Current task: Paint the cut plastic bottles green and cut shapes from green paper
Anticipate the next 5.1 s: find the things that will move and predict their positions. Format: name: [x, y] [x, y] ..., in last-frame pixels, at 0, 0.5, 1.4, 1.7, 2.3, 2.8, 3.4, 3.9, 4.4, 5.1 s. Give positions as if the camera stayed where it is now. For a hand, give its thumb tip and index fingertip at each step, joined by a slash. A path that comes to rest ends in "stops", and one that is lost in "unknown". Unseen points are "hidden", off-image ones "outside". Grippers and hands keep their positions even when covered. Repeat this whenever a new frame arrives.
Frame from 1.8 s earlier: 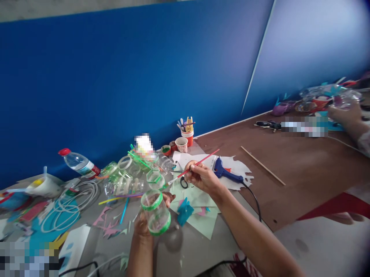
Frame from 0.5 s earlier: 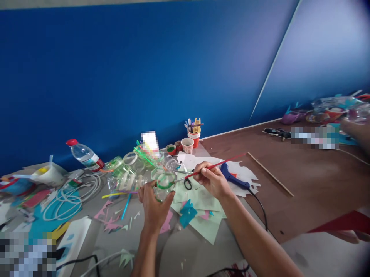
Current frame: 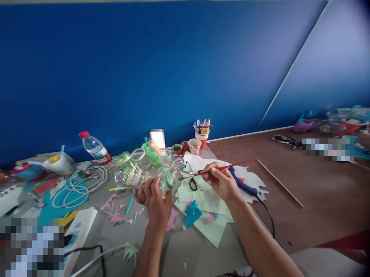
red paintbrush: [213, 170] [218, 169] [219, 169] [220, 168] [230, 167] [223, 189] [180, 197] [173, 193] [171, 189] [175, 196]
cut bottle ring with green rims: [164, 182] [169, 183] [171, 183] [172, 183] [166, 181] [155, 180] [154, 185] stops
left hand: [166, 187]/[160, 178] [166, 191]/[167, 178] [167, 191]/[171, 179] [167, 191]/[172, 180] [171, 185]/[160, 175] [161, 180]/[149, 175] [163, 183]/[151, 175] stops
right hand: [211, 168]/[207, 171] [209, 170]/[206, 173] [208, 169]/[205, 174] [208, 167]/[206, 172] [213, 163]/[209, 164] [201, 171]/[195, 167] [162, 178]/[150, 179] [156, 178]/[145, 181] [158, 176]/[151, 176] [158, 178]/[150, 183]

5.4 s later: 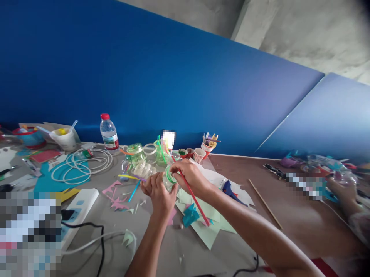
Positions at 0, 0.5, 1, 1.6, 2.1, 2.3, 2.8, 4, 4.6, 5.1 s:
red paintbrush: [190, 189] [185, 193] [177, 195] [187, 176] [186, 163] [183, 165] [184, 170] [189, 165] [194, 141] [196, 140]
cut bottle ring with green rims: [170, 178] [169, 177] [169, 176] [170, 174] [174, 165] [172, 167] [172, 169] [175, 167] [189, 141] [187, 140]
left hand: [172, 181]/[164, 172] [168, 181]/[163, 173] [166, 184]/[164, 174] [176, 180]/[158, 170] [172, 179]/[156, 169] [172, 179]/[156, 169] [174, 180]/[158, 170] [173, 179]/[161, 170] [173, 179]/[160, 170] [173, 181]/[171, 179]
right hand: [177, 174]/[170, 175] [174, 176]/[168, 175] [175, 176]/[170, 173] [181, 165]/[177, 162] [183, 157]/[177, 154] [180, 157]/[176, 158] [180, 161]/[176, 165] [181, 154]/[175, 157] [193, 135]/[188, 134] [194, 134]/[188, 133]

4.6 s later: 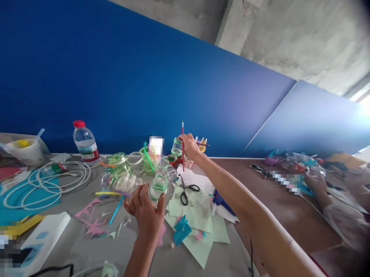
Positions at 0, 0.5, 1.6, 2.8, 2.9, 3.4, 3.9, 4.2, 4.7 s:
red paintbrush: [183, 147] [184, 147] [187, 160] [181, 192] [179, 191] [179, 190] [180, 187] [181, 182] [175, 173]
cut bottle ring with green rims: [177, 148] [175, 147] [174, 157] [171, 182] [170, 183] [168, 184] stops
left hand: [161, 193]/[146, 183] [161, 195]/[159, 192] [158, 194]/[154, 188] [158, 192]/[158, 188] [157, 191]/[156, 187] stops
right hand: [182, 141]/[177, 140] [182, 140]/[176, 139] [182, 151]/[176, 152] [179, 185]/[171, 185] [177, 186]/[169, 186] [175, 182]/[168, 181] [176, 183]/[168, 174] [177, 182]/[170, 171] [171, 165]/[168, 168]

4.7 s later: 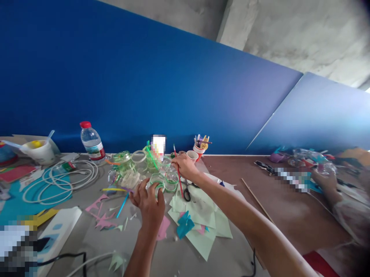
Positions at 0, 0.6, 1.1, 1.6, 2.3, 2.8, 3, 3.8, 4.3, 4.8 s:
red paintbrush: [178, 170] [172, 170] [176, 165] [202, 165] [246, 203] [221, 193] [220, 194] [221, 189] [217, 190] [214, 188]
cut bottle top with white cap: [167, 167] [166, 167] [167, 165] [172, 159] [174, 196] [170, 192] [170, 194] [172, 195] [170, 196] [169, 198]
left hand: [159, 189]/[158, 184] [159, 190]/[159, 186] [161, 190]/[160, 186] [159, 190]/[150, 180] [172, 197]/[174, 186] [172, 191]/[168, 183] [173, 191]/[169, 184] [165, 193]/[171, 186] [159, 191]/[174, 191] [157, 191]/[174, 193]
right hand: [173, 162]/[171, 166] [172, 161]/[168, 164] [174, 160]/[170, 162] [186, 154]/[182, 157] [228, 186]/[209, 176] [210, 189]/[206, 189] [208, 191]/[204, 192] [212, 187]/[207, 187] [212, 188]/[208, 188] [207, 187]/[203, 187]

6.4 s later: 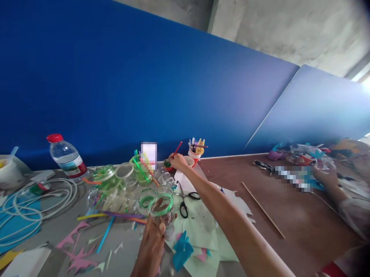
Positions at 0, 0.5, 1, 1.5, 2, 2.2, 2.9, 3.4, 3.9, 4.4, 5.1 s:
red paintbrush: [175, 152] [188, 152] [207, 150] [222, 201] [215, 206] [216, 209] [223, 211] [219, 214] [219, 206] [220, 203] [218, 203]
cut bottle top with white cap: [163, 212] [161, 213] [159, 213] [161, 213] [163, 211] [163, 208] [160, 208] [161, 208] [164, 210] [168, 217] [164, 223]

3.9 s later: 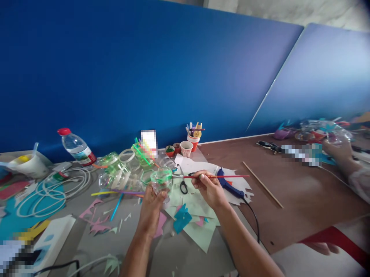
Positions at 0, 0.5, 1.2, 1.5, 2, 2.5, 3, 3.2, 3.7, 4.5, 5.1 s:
cut bottle top with white cap: [161, 185] [164, 189] [161, 193] [158, 193] [155, 194] [155, 186] [155, 186] [153, 185] [152, 185] [155, 185] [158, 184]
left hand: [165, 190]/[162, 182] [157, 192]/[164, 187] [152, 191]/[166, 191] [155, 192]/[164, 195] [152, 195]/[166, 191] [164, 190]/[145, 180] [163, 188]/[145, 179] [162, 188]/[142, 179] [162, 189]/[142, 181] [164, 188]/[144, 180] [163, 189]/[149, 178]
right hand: [201, 175]/[196, 177] [206, 173]/[201, 175] [205, 173]/[199, 176] [203, 173]/[198, 176] [204, 171]/[199, 173] [210, 175]/[205, 177] [196, 181]/[189, 181] [196, 178]/[190, 179] stops

